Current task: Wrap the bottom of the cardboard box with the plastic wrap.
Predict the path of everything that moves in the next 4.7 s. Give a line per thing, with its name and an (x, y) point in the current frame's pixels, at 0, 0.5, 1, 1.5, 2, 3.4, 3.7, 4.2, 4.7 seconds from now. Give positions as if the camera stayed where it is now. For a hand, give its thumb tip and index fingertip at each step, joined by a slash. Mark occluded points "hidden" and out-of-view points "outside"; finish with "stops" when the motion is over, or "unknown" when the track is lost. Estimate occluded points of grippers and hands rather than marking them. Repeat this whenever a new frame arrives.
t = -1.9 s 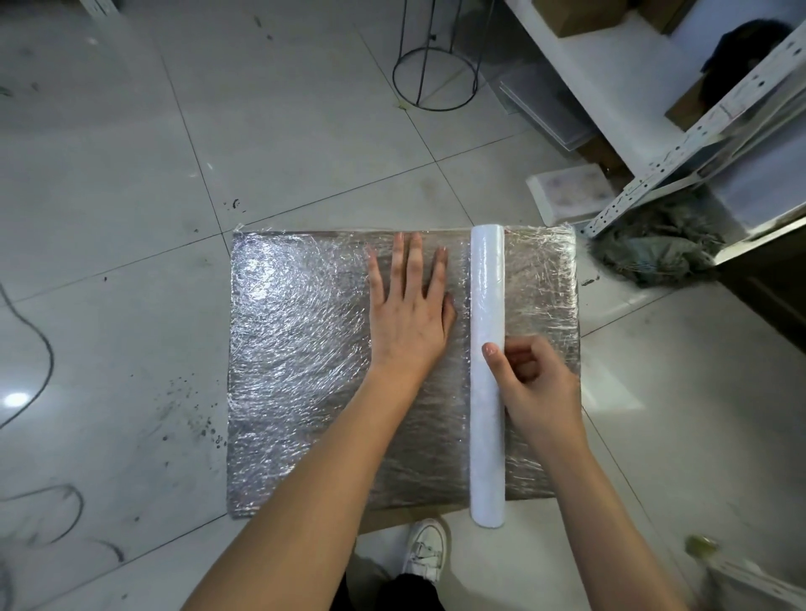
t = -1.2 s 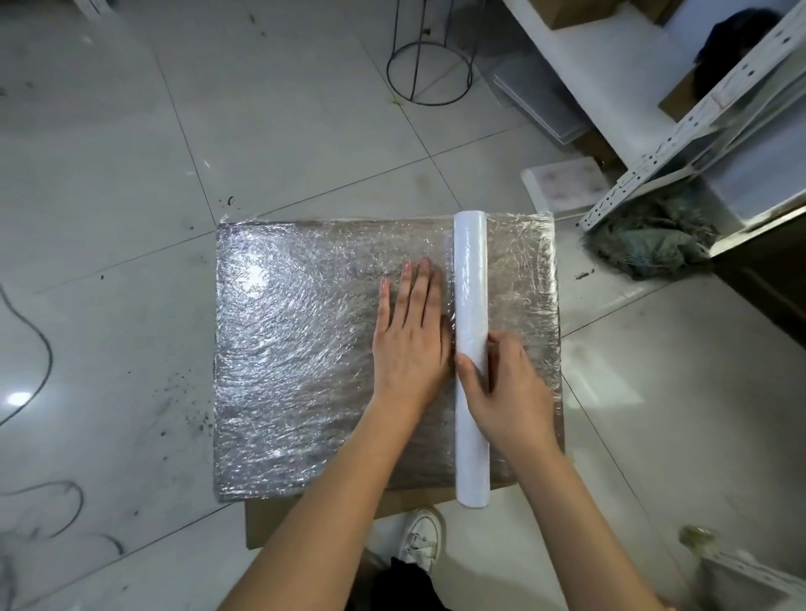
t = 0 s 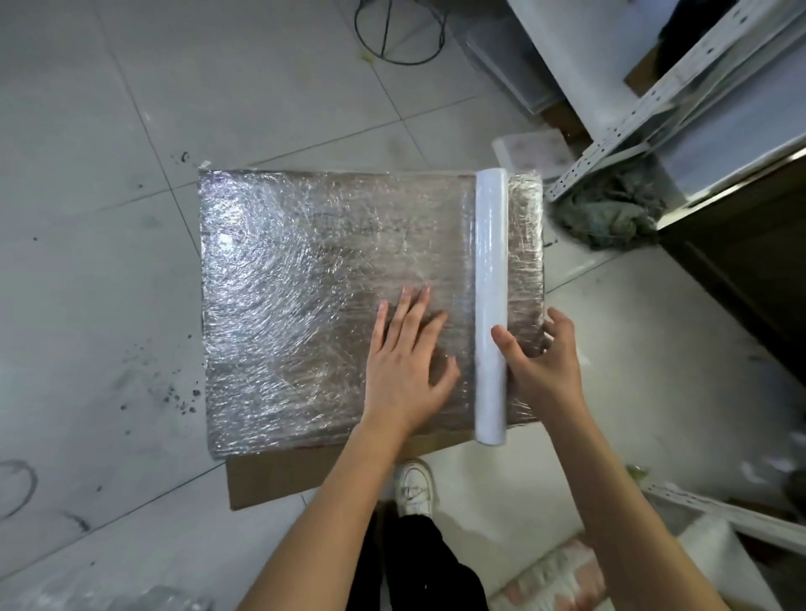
printed cardboard box wrapped in film: (373, 309) (373, 306) (376, 316) (373, 306) (370, 313) (381, 301) (381, 313) (395, 311) (397, 322)
roll of plastic wrap: (491, 306) (496, 305) (512, 316) (526, 304) (535, 314) (553, 302) (552, 312) (554, 308) (558, 322)
left hand: (450, 352)/(437, 309) (469, 370)/(459, 326) (482, 393)/(475, 340) (495, 416)/(474, 333) (492, 422)/(499, 369) (504, 412)/(508, 379) (499, 422)/(515, 394) (526, 391)/(516, 365) (540, 271)/(531, 218)
right hand: (487, 327)/(534, 302) (504, 327)/(532, 316) (504, 360)/(553, 311) (535, 344)/(550, 311) (520, 361)/(550, 318) (552, 311)/(554, 304) (564, 319)/(549, 308) (542, 308)/(544, 312) (544, 313)/(541, 323)

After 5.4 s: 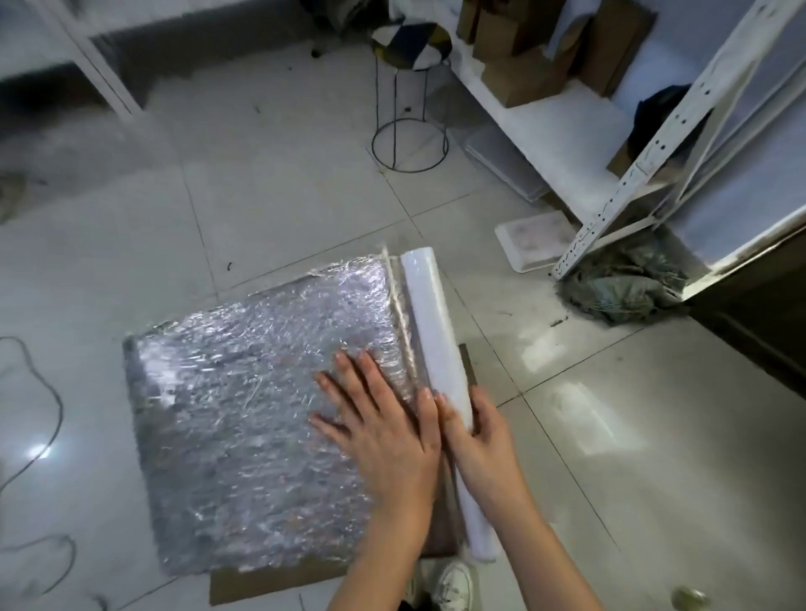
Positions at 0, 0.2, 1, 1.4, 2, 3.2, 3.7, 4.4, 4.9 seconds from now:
printed cardboard box wrapped in film: (296, 422) (321, 410) (313, 441) (361, 430) (392, 441) (324, 485) (345, 483) (349, 491) (329, 490)
roll of plastic wrap: (448, 391) (436, 365) (385, 440) (417, 414) (443, 441) (350, 474) (344, 509) (336, 559) (316, 547)
left hand: (417, 382)/(357, 352) (395, 363)/(331, 342) (351, 414)/(271, 366) (367, 393)/(286, 358) (393, 419)/(284, 401) (282, 519)/(211, 510) (284, 569)/(203, 560) (240, 560)/(149, 601) (217, 562)/(123, 604)
right hand: (436, 397)/(436, 393) (422, 378)/(444, 392) (369, 423)/(394, 366) (408, 406)/(401, 338) (437, 484)/(420, 360) (342, 471)/(328, 454) (269, 549)/(306, 429) (279, 581)/(297, 496) (272, 534)/(227, 478)

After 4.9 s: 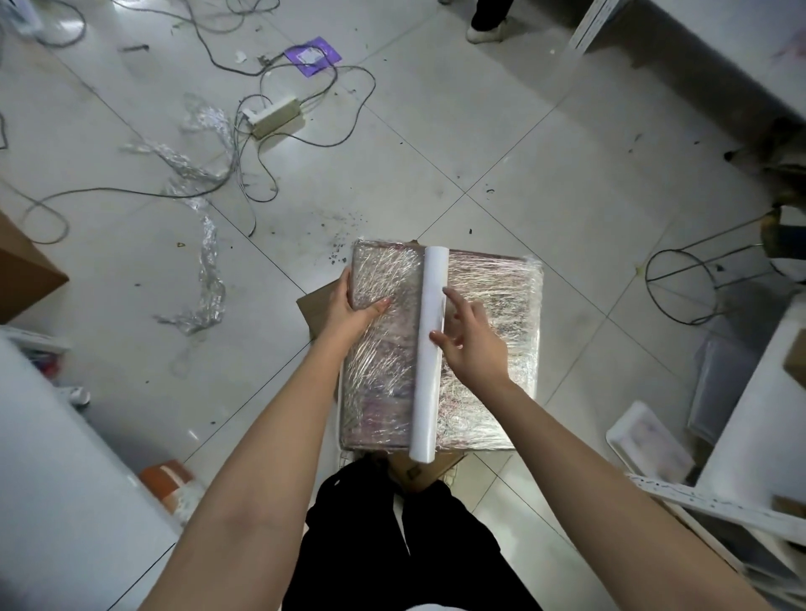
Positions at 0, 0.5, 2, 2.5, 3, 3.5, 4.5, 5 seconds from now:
roll of plastic wrap: (429, 354) (437, 350) (455, 354) (469, 354) (471, 351) (487, 357) (511, 358) (512, 358)
left hand: (390, 304)/(348, 266) (383, 301)/(347, 263) (420, 325)/(403, 284) (431, 337)/(421, 297) (427, 336)/(418, 295) (425, 341)/(419, 301) stops
right hand: (430, 328)/(443, 291) (423, 347)/(429, 320) (435, 374)/(447, 344) (463, 381)/(482, 352) (452, 356)/(455, 311) (461, 356)/(479, 340) (519, 355)/(538, 336) (490, 365)/(532, 335)

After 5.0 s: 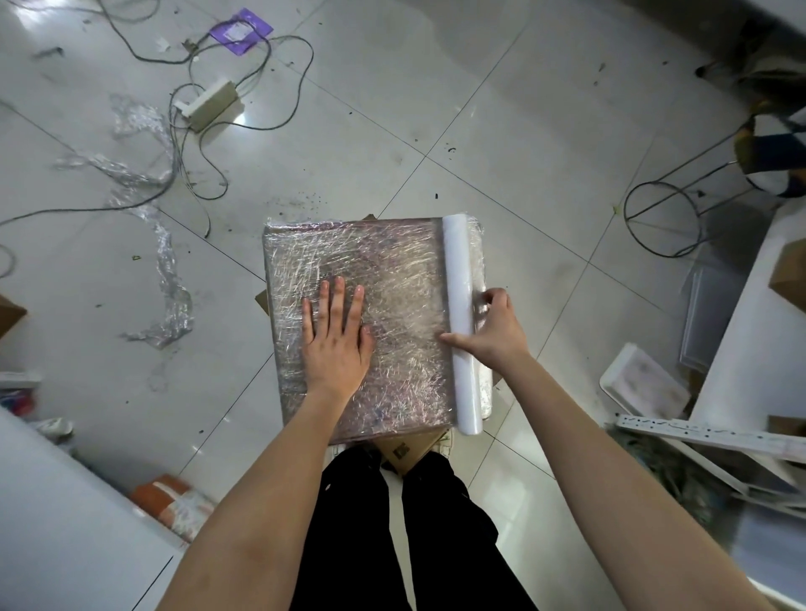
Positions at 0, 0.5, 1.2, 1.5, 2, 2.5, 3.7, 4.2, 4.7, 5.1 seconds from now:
printed cardboard box wrapped in film: (375, 328) (380, 332) (381, 337) (381, 334) (381, 333) (379, 334) (373, 326) (381, 323) (380, 309) (381, 291)
roll of plastic wrap: (462, 324) (481, 326) (492, 312) (494, 321) (499, 320) (501, 316) (497, 308) (499, 312) (491, 301) (488, 292)
left hand: (362, 323)/(349, 283) (367, 327)/(353, 286) (367, 333)/(349, 290) (368, 331)/(351, 288) (366, 330)/(352, 289) (362, 326)/(350, 290) (371, 317)/(350, 279) (466, 302)/(451, 263) (494, 248)/(473, 205) (492, 274)/(474, 236)
right hand: (438, 335)/(482, 296) (463, 320)/(488, 295) (474, 279)/(491, 266) (474, 285)/(494, 278) (496, 280)/(498, 263) (493, 278)/(506, 260) (473, 269)/(490, 271) (505, 272)/(499, 277) (491, 266)/(486, 264) (490, 255)/(484, 255)

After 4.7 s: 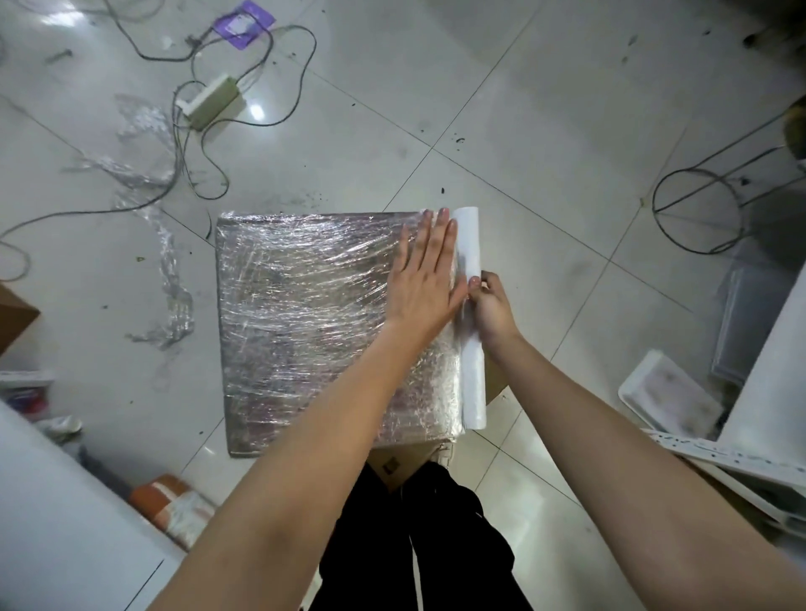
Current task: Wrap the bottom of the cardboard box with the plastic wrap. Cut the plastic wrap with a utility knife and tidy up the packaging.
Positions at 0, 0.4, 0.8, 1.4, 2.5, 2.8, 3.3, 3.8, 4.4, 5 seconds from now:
printed cardboard box wrapped in film: (340, 330) (340, 311) (353, 303) (337, 310) (281, 266) (309, 264) (337, 269) (337, 285) stops
roll of plastic wrap: (471, 319) (468, 308) (477, 307) (464, 316) (412, 275) (439, 273) (482, 294) (494, 310) (482, 335) (482, 333)
left hand: (465, 264)/(443, 213) (460, 294)/(441, 249) (458, 335)/(435, 304) (424, 254)/(397, 203) (368, 250)/(349, 213) (415, 223)/(378, 176) (493, 235)/(479, 227) (510, 298)/(485, 291) (496, 335)/(493, 321) (506, 337)/(500, 316)
right hand: (471, 280)/(466, 276) (471, 267)/(465, 266) (482, 267)/(476, 269) (449, 263)/(463, 274) (399, 255)/(397, 250) (428, 265)/(425, 252) (472, 285)/(471, 272) (501, 344)/(499, 339) (427, 384)/(427, 397) (427, 387)/(440, 387)

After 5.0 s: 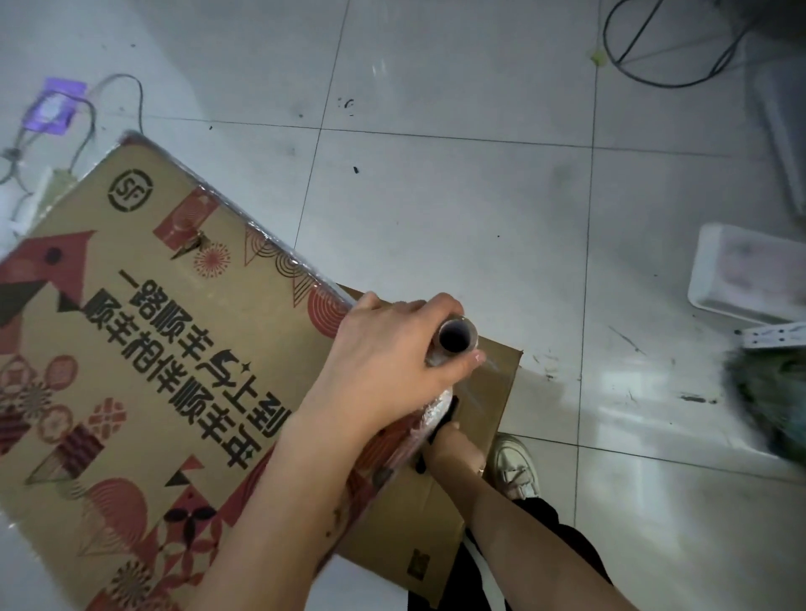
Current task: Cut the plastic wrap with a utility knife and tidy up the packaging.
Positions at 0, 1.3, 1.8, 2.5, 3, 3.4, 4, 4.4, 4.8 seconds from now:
roll of plastic wrap: (450, 353) (455, 326) (468, 327) (470, 321) (469, 319) (469, 317) (469, 312) stops
black utility knife: (442, 422) (543, 399) (559, 415) (523, 390) (517, 388) (533, 393) (519, 373) (515, 375) (510, 379)
left hand: (495, 341)/(469, 302) (488, 295)/(473, 306) (483, 289)/(473, 284) (491, 286)/(479, 285) (492, 289)/(474, 284) (491, 287)/(473, 282) (487, 281)/(468, 282) stops
right hand: (435, 438)/(456, 424) (533, 423)/(538, 411) (567, 437)/(551, 413) (521, 394)/(554, 406) (515, 392)/(553, 408) (535, 399)/(578, 414) (520, 403)/(570, 402) (521, 402)/(568, 406) (511, 380)/(553, 396)

